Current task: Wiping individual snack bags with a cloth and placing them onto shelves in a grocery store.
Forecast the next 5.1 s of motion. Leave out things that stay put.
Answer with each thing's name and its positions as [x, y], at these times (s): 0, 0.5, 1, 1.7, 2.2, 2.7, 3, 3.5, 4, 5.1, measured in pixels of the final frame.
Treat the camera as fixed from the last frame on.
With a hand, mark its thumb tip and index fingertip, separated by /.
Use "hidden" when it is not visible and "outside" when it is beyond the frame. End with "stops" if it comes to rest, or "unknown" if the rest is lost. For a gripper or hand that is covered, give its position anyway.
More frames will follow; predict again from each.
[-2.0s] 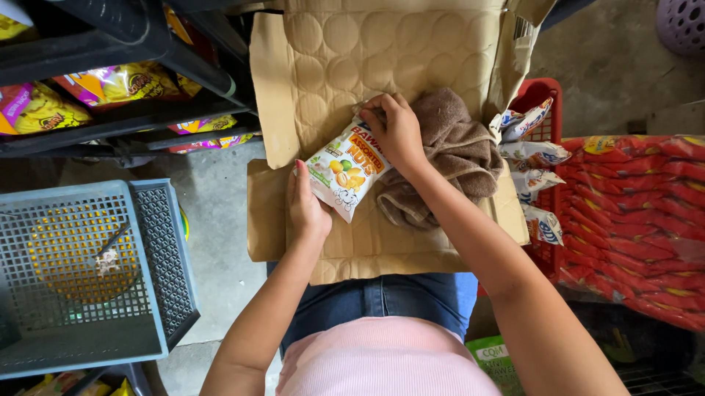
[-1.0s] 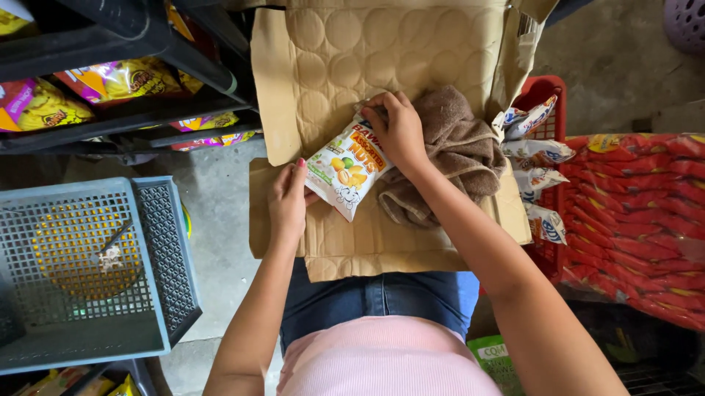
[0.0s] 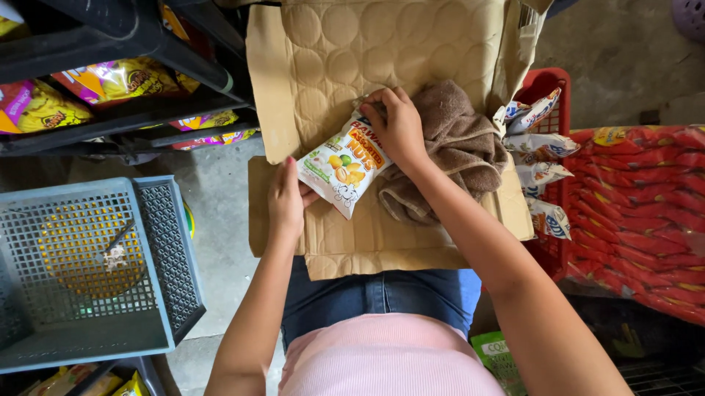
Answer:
white Boy Bawang assorted nuts bag: [348, 162] [348, 161] [348, 159] [334, 155] [342, 169] [322, 117] [441, 75] hidden hidden hidden
brown cloth: [448, 152] [446, 150] [448, 149] [430, 153] [448, 154] [421, 175] stops
left hand: [298, 157]/[295, 161] [370, 213]/[340, 187] [357, 211]/[342, 192] [341, 204]/[338, 192] [352, 206]/[339, 190] [337, 199]/[325, 165] [376, 188]/[343, 113] unknown
right hand: [362, 108]/[369, 103] [360, 109]/[368, 103] [360, 108]/[368, 103] [312, 188]/[323, 179] [359, 117]/[372, 110] [416, 119]/[385, 94] [483, 73]/[448, 37] unknown

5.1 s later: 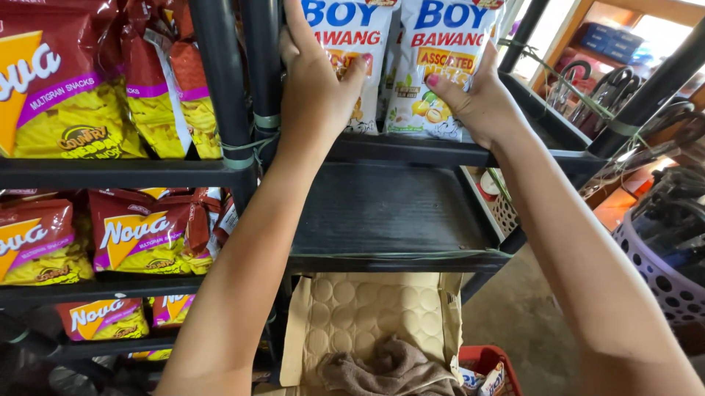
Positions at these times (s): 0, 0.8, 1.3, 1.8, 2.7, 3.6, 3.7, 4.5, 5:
white Boy Bawang assorted nuts bag: [441, 64] [432, 70] [433, 73] [431, 70] [428, 64] [452, 76] stops
left hand: [357, 63]/outside [349, 59]/[303, 7] [398, 105]/[387, 39] [385, 125]/[377, 51] [452, 147]/[427, 87] [482, 218]/[465, 146] [497, 259]/[480, 187] [538, 382]/[520, 370] outside
right hand: [431, 84]/[467, 34] [415, 90]/[456, 53] [426, 71]/[460, 45] [448, 56]/[459, 38] [440, 61]/[447, 52] [501, 185]/[520, 127] [515, 251]/[513, 187] [541, 391]/[574, 378] outside/[471, 385]

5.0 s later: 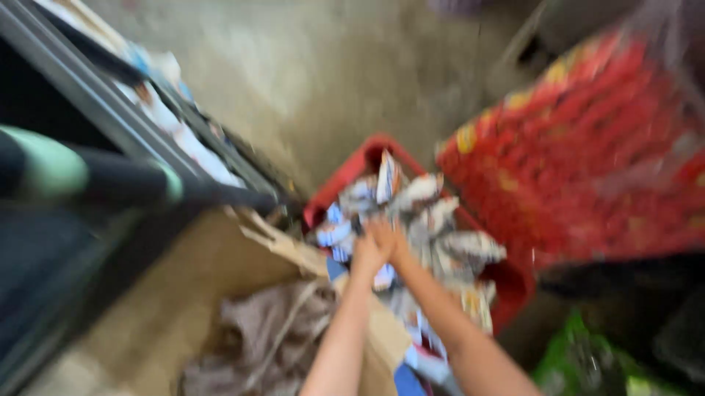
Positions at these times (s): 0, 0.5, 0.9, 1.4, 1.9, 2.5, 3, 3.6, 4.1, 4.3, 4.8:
white Boy Bawang assorted nuts bag: hidden [370, 225] [391, 228] [260, 331] outside outside outside [165, 371] [150, 382] [164, 386] [165, 378]
brown cloth: [264, 341] [264, 341] [264, 341] [264, 341] [264, 341] [264, 341] [251, 314] [233, 313] [236, 308] [243, 302] [225, 323]
left hand: [388, 239]/[370, 231] [383, 232]/[379, 228] [400, 242]/[386, 205] [272, 362]/[249, 308] outside outside outside outside/[168, 395] outside outside/[163, 391] outside
right hand: [367, 227]/[368, 213] [381, 237]/[377, 231] [390, 237]/[383, 226] [217, 346]/[221, 344] outside/[16, 385] outside/[71, 377] [148, 368]/[142, 342] outside outside outside/[111, 387] outside

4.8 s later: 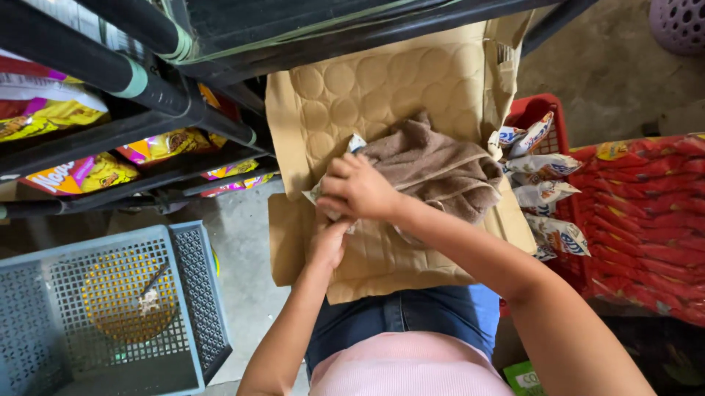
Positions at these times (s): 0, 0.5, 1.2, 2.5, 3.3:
white Boy Bawang assorted nuts bag: [339, 185] [346, 187] [343, 188] [351, 191] [359, 201]
brown cloth: [432, 174] [445, 174] stops
left hand: [357, 214]/[346, 203] [366, 212]/[342, 194] [319, 190]/[337, 190] [355, 210]/[334, 191] [343, 250]/[322, 230]
right hand: [316, 203]/[331, 193] [337, 153]/[353, 145] [353, 193]/[353, 190] [356, 139]/[362, 133] [379, 138]/[383, 131]

